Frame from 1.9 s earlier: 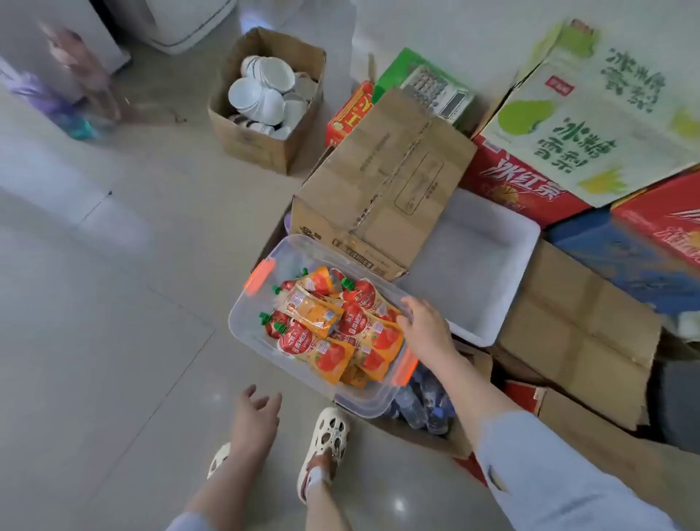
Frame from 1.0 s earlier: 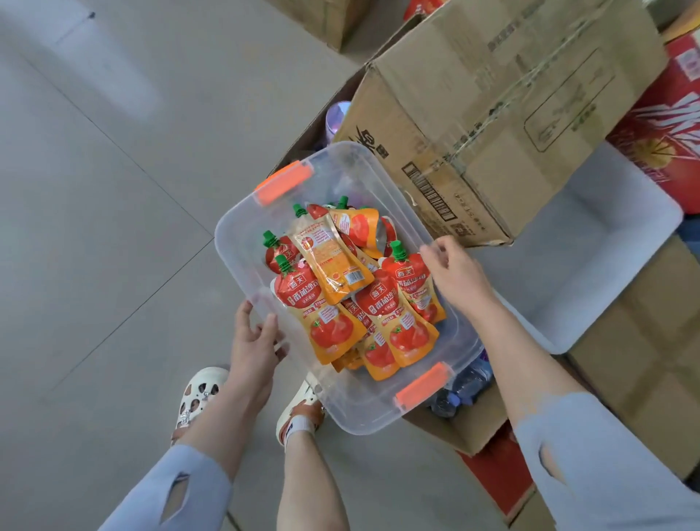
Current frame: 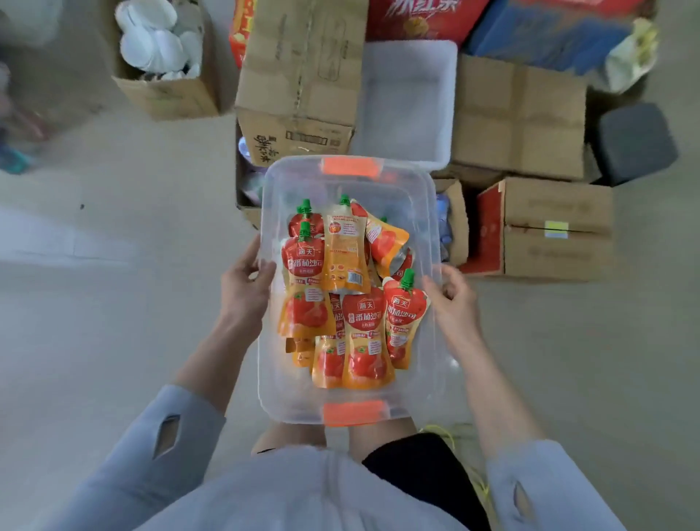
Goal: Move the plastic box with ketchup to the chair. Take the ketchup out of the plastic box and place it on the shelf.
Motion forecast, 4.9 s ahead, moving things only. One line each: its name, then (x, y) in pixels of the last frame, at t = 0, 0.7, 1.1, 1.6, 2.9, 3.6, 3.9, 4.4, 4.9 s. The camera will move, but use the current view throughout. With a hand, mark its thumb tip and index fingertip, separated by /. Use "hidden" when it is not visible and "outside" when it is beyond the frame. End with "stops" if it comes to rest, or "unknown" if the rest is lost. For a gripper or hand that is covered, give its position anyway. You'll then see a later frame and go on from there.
clear plastic box with orange latches: (350, 290) outside outside outside outside outside outside outside outside
red and orange ketchup pouch: (345, 252) (345, 252) (345, 252) (345, 252) (345, 252) (345, 252) (345, 252) (345, 252) outside
left hand: (273, 259)/(261, 236) outside outside outside outside outside outside outside outside
right hand: (423, 276)/(427, 268) outside outside outside outside outside outside outside outside

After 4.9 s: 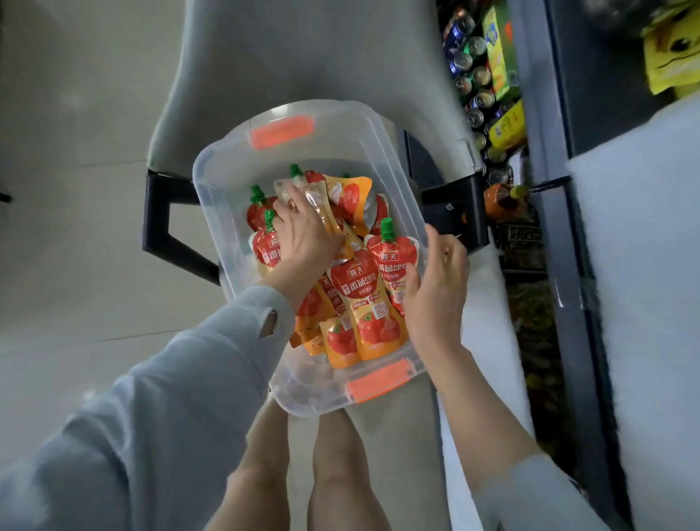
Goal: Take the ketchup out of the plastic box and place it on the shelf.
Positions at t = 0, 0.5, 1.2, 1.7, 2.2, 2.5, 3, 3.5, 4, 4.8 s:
red and orange ketchup pouch: (395, 268) (389, 268) (375, 284) (415, 310) (635, 526) hidden hidden hidden hidden hidden
red and orange ketchup pouch: (315, 214) (323, 227) (324, 250) (322, 274) (413, 341) hidden hidden hidden hidden hidden
left hand: (342, 239)/(286, 185) (298, 270)/(285, 226) (328, 275)/(288, 213) (333, 293)/(327, 269) (458, 348)/(444, 291) unknown
right hand: (415, 261)/(429, 227) (374, 271)/(415, 238) (369, 271)/(372, 255) (416, 266)/(414, 270) outside unknown

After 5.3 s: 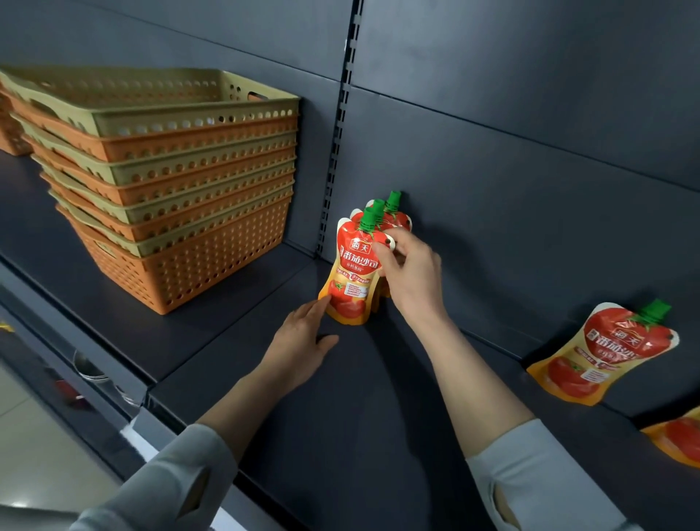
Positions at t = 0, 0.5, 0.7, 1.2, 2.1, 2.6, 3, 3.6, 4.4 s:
red and orange ketchup pouch: hidden hidden hidden outside outside outside outside outside (350, 349)
red and orange ketchup pouch: hidden hidden hidden outside outside outside outside outside (172, 387)
left hand: (336, 333)/(325, 291) (265, 383)/(282, 356) outside/(154, 503) outside outside outside outside outside (186, 383)/(196, 359)
right hand: (374, 240)/(378, 237) (381, 348)/(389, 327) (323, 527)/(328, 488) outside outside outside outside outside (345, 343)/(356, 338)

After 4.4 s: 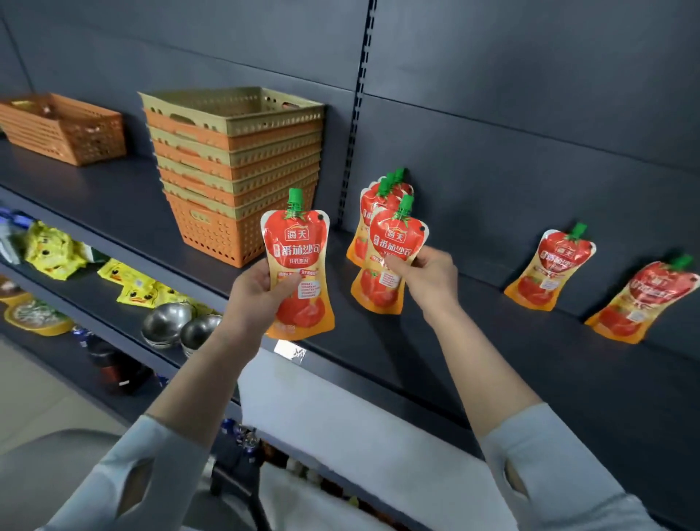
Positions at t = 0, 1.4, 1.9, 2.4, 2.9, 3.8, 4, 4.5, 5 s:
red and orange ketchup pouch: (388, 261) (361, 228) stops
red and orange ketchup pouch: (296, 273) (345, 261) (351, 250) (349, 253) stops
left hand: (299, 276)/(300, 264) (336, 278)/(332, 260) (340, 287)/(326, 256) (334, 293)/(326, 262) (300, 314)/(302, 286) outside outside outside outside
right hand: (384, 257)/(390, 256) (351, 231)/(355, 234) (360, 221)/(367, 217) (353, 240)/(364, 219) (379, 283)/(383, 262) outside outside outside outside

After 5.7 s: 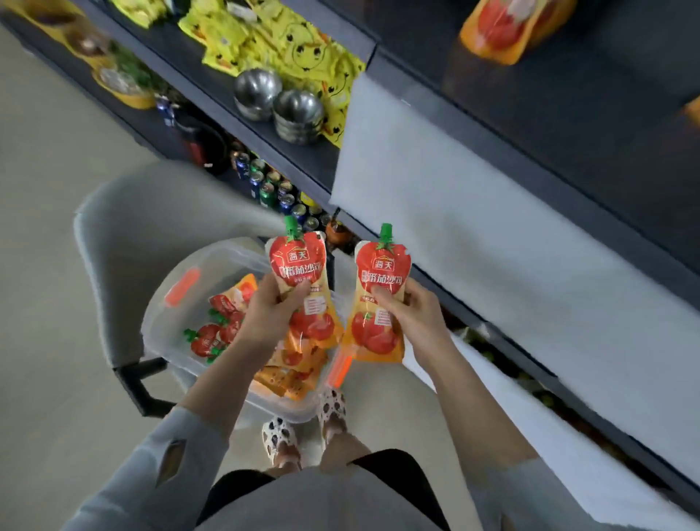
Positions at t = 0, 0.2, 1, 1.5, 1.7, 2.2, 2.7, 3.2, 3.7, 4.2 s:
red and orange ketchup pouch: (378, 301) (444, 296) outside outside outside outside stops
red and orange ketchup pouch: (304, 290) (360, 272) (616, 31) (607, 16) (609, 16) (638, 23) outside outside outside outside
left hand: (308, 281)/(306, 275) (368, 268)/(368, 249) (648, 6)/outside outside outside (653, 13)/outside (608, 63)/(604, 21) (595, 67)/(592, 26) (602, 59)/(610, 16) (401, 194)/(413, 174)
right hand: (372, 293)/(373, 286) (443, 282)/(445, 276) outside outside outside outside outside outside outside (510, 190)/(511, 170)

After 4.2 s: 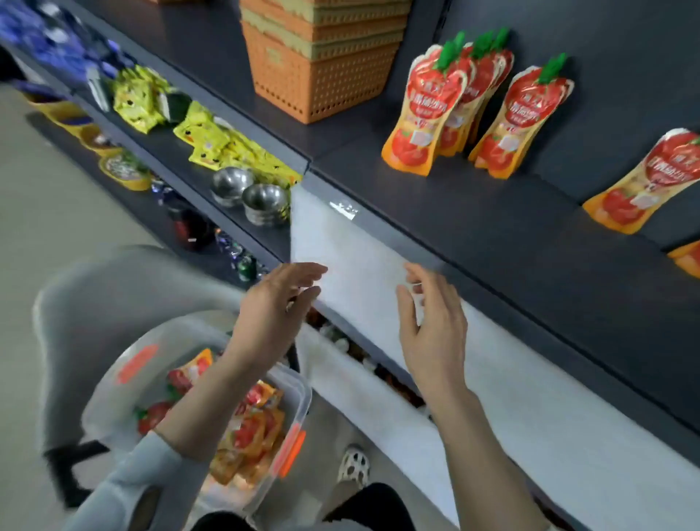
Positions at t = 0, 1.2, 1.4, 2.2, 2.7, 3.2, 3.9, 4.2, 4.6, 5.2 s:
red and orange ketchup pouch: hidden (198, 386) (230, 395) (244, 395) (257, 376) (377, 311) (530, 165) (505, 144) (498, 131) (532, 108)
red and orange ketchup pouch: hidden (229, 433) (230, 433) (201, 417) (174, 389) (291, 303) (418, 163) (420, 155) (436, 159) (481, 173)
left hand: (313, 288)/(323, 272) (204, 448)/(188, 414) (212, 432)/(197, 420) (199, 410)/(190, 411) (170, 385)/(168, 377) (290, 302)/(292, 289) (423, 154)/(414, 142) (422, 150)/(416, 139) (441, 151)/(432, 139) (483, 168)/(477, 156)
right hand: (405, 287)/(406, 269) (211, 379)/(211, 373) (245, 400)/(247, 398) (233, 394)/(237, 388) (243, 367)/(246, 359) (371, 296)/(374, 287) (532, 148)/(541, 145) (509, 129)/(517, 128) (503, 118)/(518, 108) (504, 133)/(501, 129)

